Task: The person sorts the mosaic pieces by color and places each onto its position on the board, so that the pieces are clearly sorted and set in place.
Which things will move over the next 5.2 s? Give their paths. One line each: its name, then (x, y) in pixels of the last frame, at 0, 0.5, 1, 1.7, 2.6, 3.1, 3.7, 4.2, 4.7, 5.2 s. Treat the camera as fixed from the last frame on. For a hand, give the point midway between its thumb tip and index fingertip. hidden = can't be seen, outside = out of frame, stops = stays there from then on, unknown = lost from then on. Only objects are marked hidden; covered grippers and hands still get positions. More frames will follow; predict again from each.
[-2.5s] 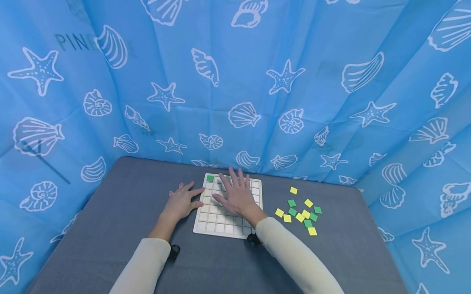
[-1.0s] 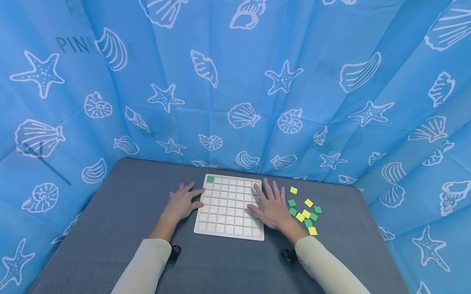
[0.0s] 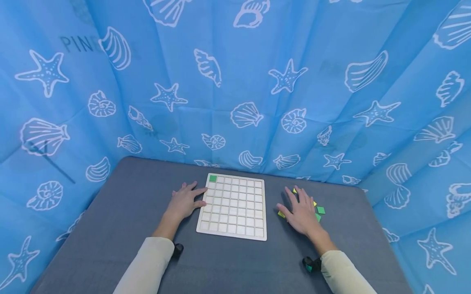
green square mosaic tile: (294, 203) (294, 203) (294, 202) (293, 200) (278, 194) (266, 190) (253, 184) (244, 182) (235, 181) (226, 178)
right hand: (286, 197) (297, 198) (300, 201) (299, 200) (284, 192) (271, 188) (259, 182) (250, 180) (241, 178) (232, 177)

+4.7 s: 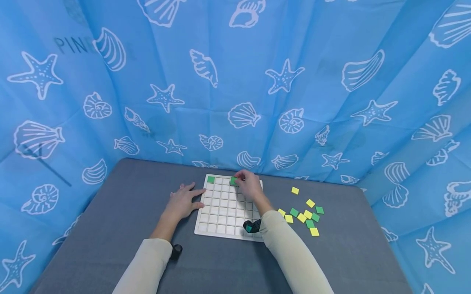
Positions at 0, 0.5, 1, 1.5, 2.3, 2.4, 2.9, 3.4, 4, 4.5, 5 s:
green square mosaic tile: (233, 181) (223, 179) (217, 179) stops
right hand: (239, 179) (230, 177) (224, 178) (223, 179) (222, 182) (222, 182) (227, 183) (234, 186) (248, 192) (262, 193) (277, 197)

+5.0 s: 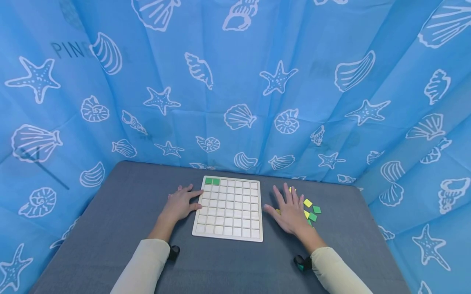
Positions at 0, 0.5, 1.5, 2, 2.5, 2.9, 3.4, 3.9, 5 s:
green square mosaic tile: (291, 212) (291, 212) (292, 212) (291, 209) (283, 203) (275, 198) (262, 192) (253, 189) (232, 181)
right hand: (274, 197) (288, 201) (296, 213) (296, 210) (289, 203) (279, 196) (267, 190) (259, 186) (238, 180)

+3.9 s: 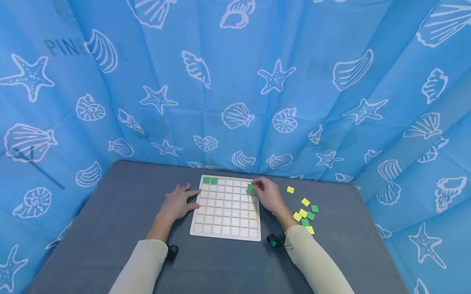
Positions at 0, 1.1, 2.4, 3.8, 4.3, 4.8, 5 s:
green square mosaic tile: (251, 188) (230, 181) (220, 181) stops
right hand: (257, 185) (236, 179) (225, 183) (231, 188) (234, 190) (242, 195) unknown

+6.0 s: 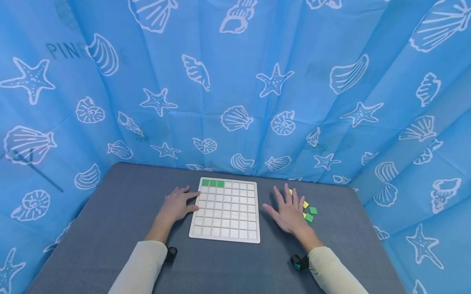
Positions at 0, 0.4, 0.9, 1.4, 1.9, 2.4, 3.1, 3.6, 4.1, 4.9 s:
green square mosaic tile: (313, 210) (313, 210) (313, 210) (313, 210) (313, 210) (314, 210) (315, 207) (304, 200) (294, 193) (273, 190)

